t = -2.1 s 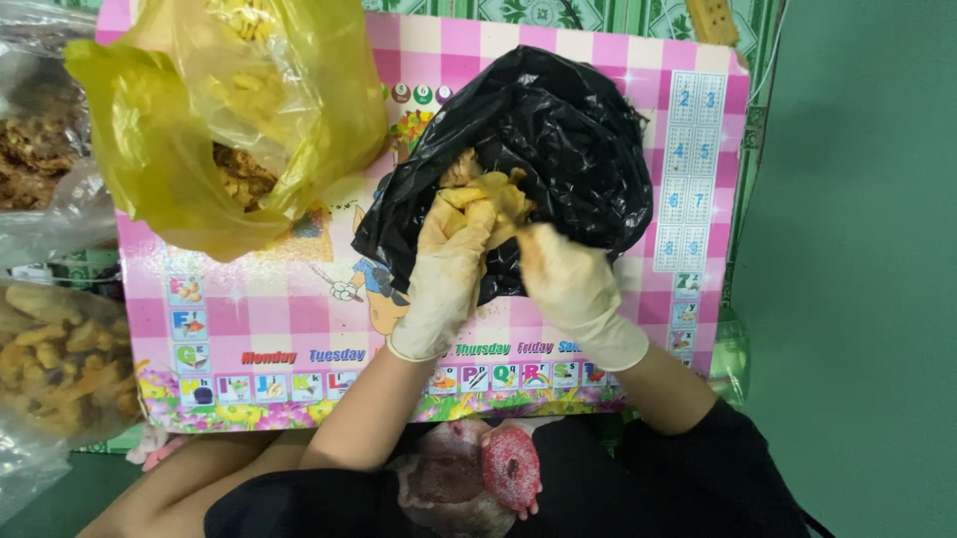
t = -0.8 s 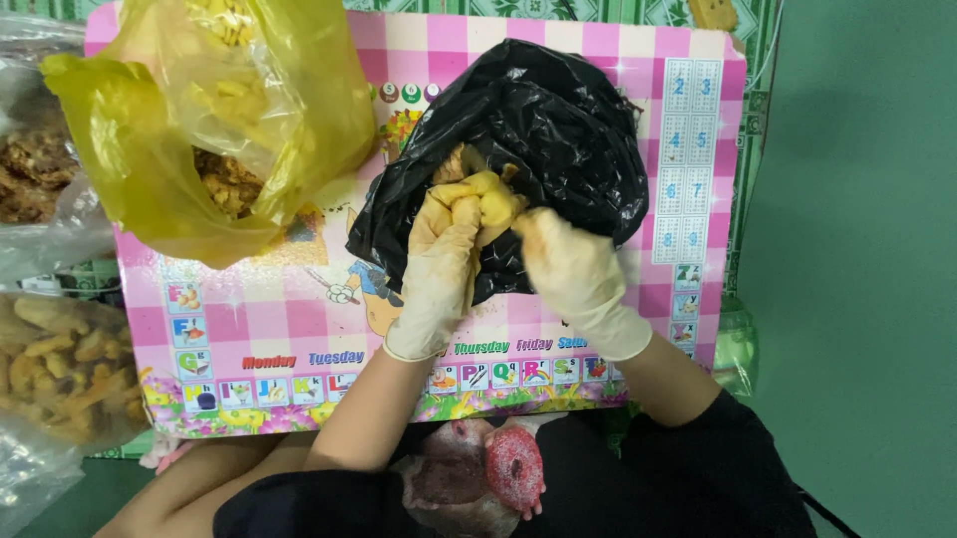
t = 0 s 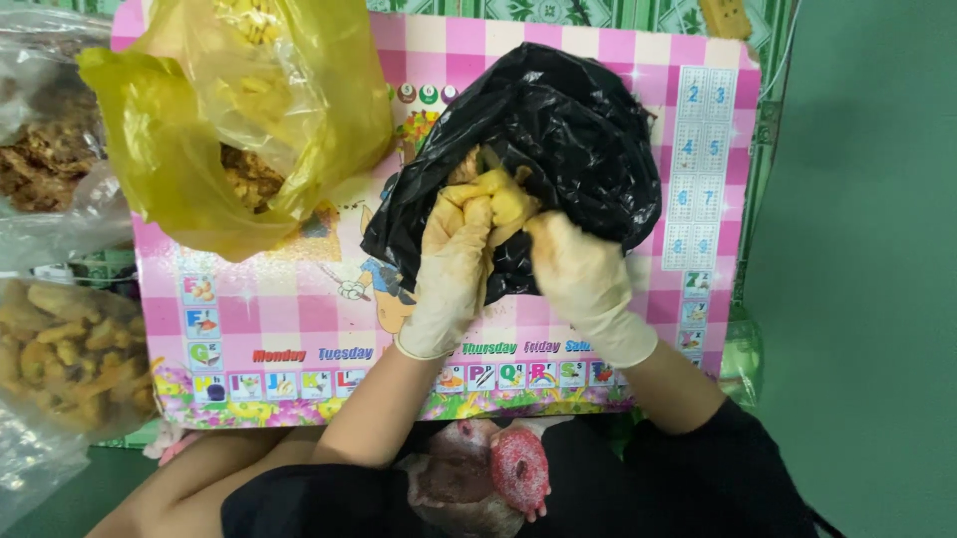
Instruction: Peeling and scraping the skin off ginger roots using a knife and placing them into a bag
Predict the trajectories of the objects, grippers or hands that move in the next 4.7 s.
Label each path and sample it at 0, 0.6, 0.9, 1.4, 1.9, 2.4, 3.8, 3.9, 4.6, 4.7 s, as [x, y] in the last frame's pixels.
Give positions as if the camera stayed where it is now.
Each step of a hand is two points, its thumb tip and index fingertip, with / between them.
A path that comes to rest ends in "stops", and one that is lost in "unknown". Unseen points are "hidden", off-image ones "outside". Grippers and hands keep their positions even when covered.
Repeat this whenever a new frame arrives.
small kitchen knife: [523, 217] [514, 218] [506, 212] [529, 177] [522, 182] hidden [508, 240] stops
partly peeled ginger root: [499, 200] [490, 200] [495, 203] [489, 207] [494, 206] [491, 235] [507, 232] [507, 231] [499, 245] [501, 249]
left hand: [484, 198]/[485, 188] [479, 197]/[476, 189] [486, 196]/[484, 190] [483, 199]/[482, 186] [489, 204]/[487, 186] [462, 208]/[488, 211] [511, 240]/[515, 251] [510, 242]/[512, 251] [501, 238]/[503, 251] [498, 236]/[499, 256]
right hand: [542, 228]/[534, 232] [527, 236]/[527, 238] [526, 234]/[529, 241] [548, 223]/[546, 226] [547, 224]/[538, 228] [535, 288]/[529, 223] [521, 265]/[528, 201] [519, 264]/[525, 202] [525, 258]/[521, 207] [522, 260]/[516, 209]

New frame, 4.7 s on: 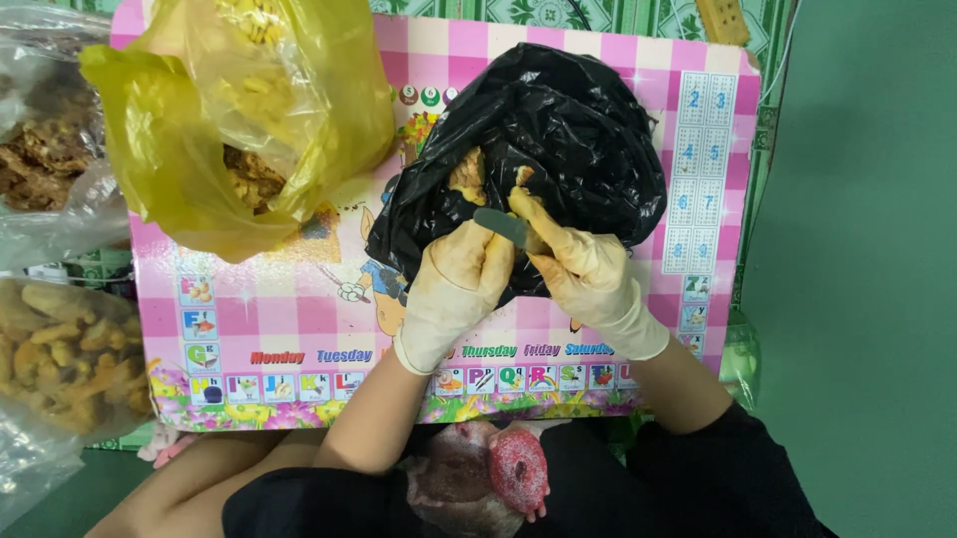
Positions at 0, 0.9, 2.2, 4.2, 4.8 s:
small kitchen knife: [514, 233] [511, 219] [501, 248] [504, 224] [495, 253]
partly peeled ginger root: [510, 244] [498, 227] [512, 231] [519, 218] [518, 229]
left hand: [507, 230]/[507, 250] [490, 209]/[493, 247] [500, 220]/[511, 258] [553, 238]/[546, 231] [570, 264]/[546, 225]
right hand: [529, 255]/[525, 203] [531, 256]/[521, 202] [520, 262]/[529, 196] [535, 253]/[533, 216] [535, 283]/[537, 271]

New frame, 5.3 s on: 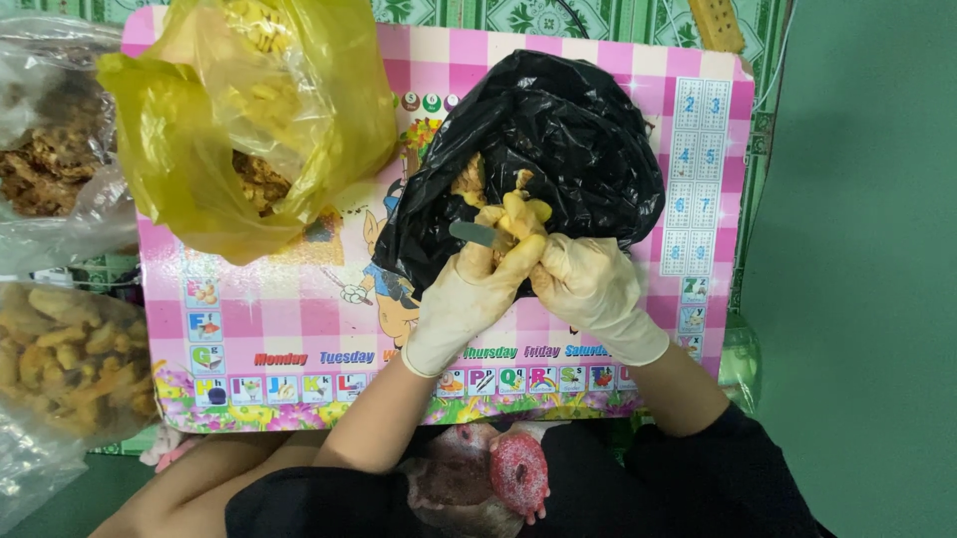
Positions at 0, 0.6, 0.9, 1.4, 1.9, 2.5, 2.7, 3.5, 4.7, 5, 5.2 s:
small kitchen knife: [490, 238] [489, 247] [490, 241] [477, 225] [478, 224] [494, 244] [494, 237] [494, 218] [481, 234] [484, 242] [482, 247]
partly peeled ginger root: [517, 224] [498, 227] [499, 226] [496, 215] [498, 214] [502, 203] [507, 208] [502, 220] [506, 225] [506, 232] [502, 234]
left hand: [551, 255]/[534, 218] [541, 249]/[515, 221] [539, 244]/[524, 230] [524, 244]/[518, 200] [520, 244]/[512, 201] [553, 275]/[523, 183] [547, 272]/[528, 199] [551, 239]/[536, 224] [541, 251]/[529, 224] [540, 259]/[521, 240] [532, 263]/[519, 239]
right hand: [533, 254]/[535, 266] [539, 276]/[526, 216] [536, 270]/[527, 220] [521, 256]/[523, 227] [524, 252]/[522, 231] [536, 274]/[515, 225] [538, 269]/[524, 213] [539, 244]/[526, 229] [532, 257]/[528, 241] [534, 261]/[521, 230] [540, 266]/[532, 239]

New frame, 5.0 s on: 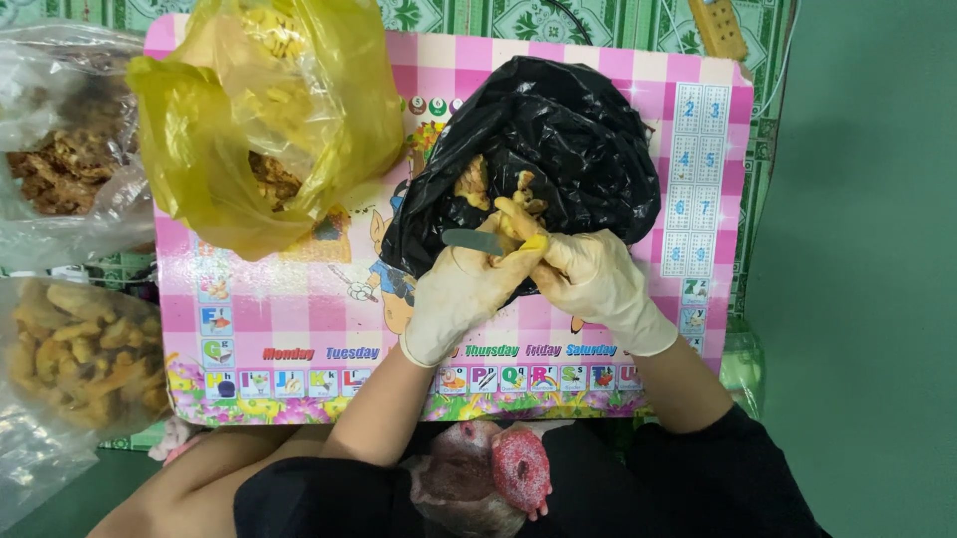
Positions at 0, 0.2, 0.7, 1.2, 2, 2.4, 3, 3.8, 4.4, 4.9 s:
small kitchen knife: [484, 242] [482, 247] [487, 249] [486, 251] [506, 214] [496, 248] [513, 243] [506, 237] [510, 229] [507, 254]
left hand: [538, 259]/[520, 241] [531, 262]/[518, 241] [553, 263]/[530, 248] [559, 272]/[528, 255] [558, 264]/[520, 261] [546, 275]/[509, 260] [558, 285]/[505, 269] [561, 277]/[540, 230] [556, 265]/[522, 219] [564, 285]/[527, 236]
right hand: [533, 261]/[520, 231] [539, 266]/[531, 239] [535, 276]/[556, 272] [539, 259]/[557, 263] [545, 267]/[534, 225] [533, 281]/[508, 204] [536, 281]/[515, 212] [531, 273]/[518, 206] [540, 270]/[523, 234] [536, 287]/[527, 212]

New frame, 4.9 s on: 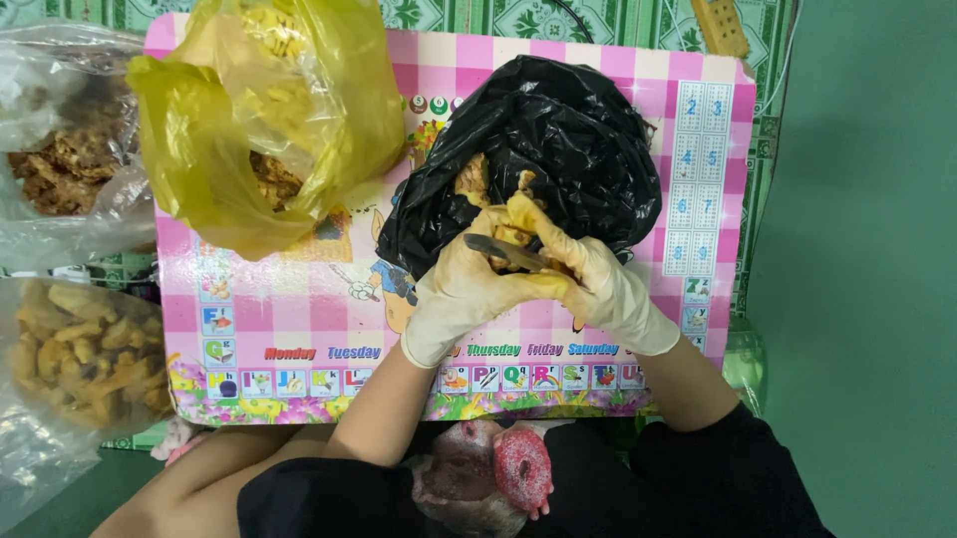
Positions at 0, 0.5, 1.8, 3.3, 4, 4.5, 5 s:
small kitchen knife: [507, 253] [503, 256] [492, 249] [498, 242] [489, 239] stops
partly peeled ginger root: [510, 236] [510, 239] [502, 244] [499, 236] [499, 229] [498, 229] [490, 227]
left hand: [564, 284]/[527, 235] [568, 287]/[531, 240] [545, 259]/[525, 253] [495, 247]/[511, 256] [521, 248]/[523, 249] [507, 247]/[512, 242] [500, 250]/[509, 255]
right hand: [536, 286]/[527, 211] [543, 300]/[526, 225] [526, 268]/[517, 232] [525, 267]/[509, 202] [524, 270]/[515, 229] [531, 288]/[512, 214] [528, 274]/[513, 229]

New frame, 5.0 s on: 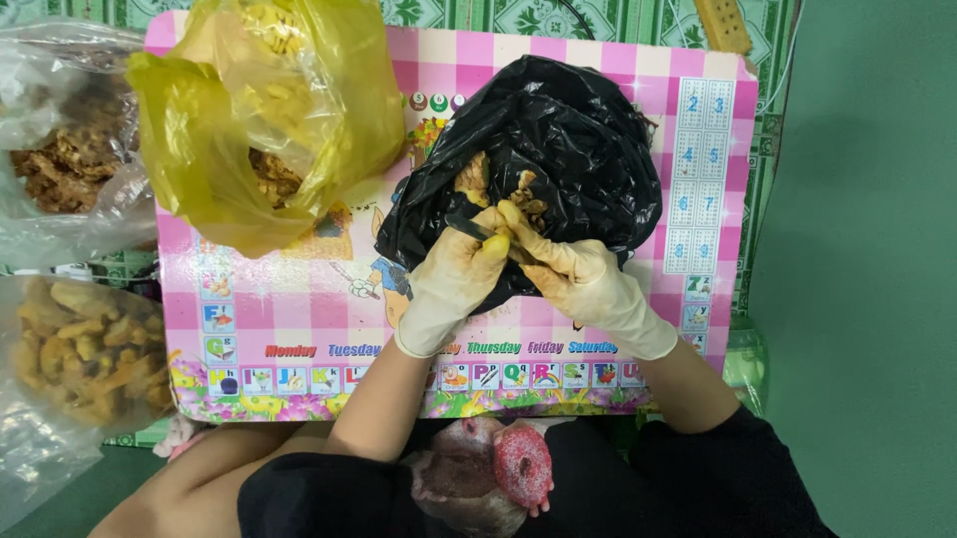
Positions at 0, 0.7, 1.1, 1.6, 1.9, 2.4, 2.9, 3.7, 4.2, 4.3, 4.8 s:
small kitchen knife: [486, 236] [490, 238] [490, 243] [494, 246] [495, 247] [495, 245] [491, 236] [505, 213] [512, 164] [532, 183] [544, 148]
partly peeled ginger root: [492, 224] [488, 219] [490, 222] [493, 225] [495, 229] [495, 230] [494, 224] [494, 239] [509, 190] [516, 172] [468, 183]
left hand: [503, 247]/[511, 252] [487, 244]/[508, 232] [496, 247]/[512, 237] [500, 252]/[509, 239] [497, 253]/[519, 238] [501, 251]/[515, 248] [500, 245]/[519, 243] [455, 220]/[502, 239] [528, 192]/[509, 209] [536, 184]/[514, 188] [485, 208]/[469, 184]
right hand: [530, 271]/[515, 226] [530, 274]/[519, 221] [536, 297]/[515, 239] [533, 279]/[512, 224] [537, 282]/[514, 233] [531, 277]/[513, 234] [530, 267]/[510, 220] [534, 256]/[518, 192] [547, 230]/[528, 180] [549, 223]/[531, 184] [566, 213]/[547, 159]

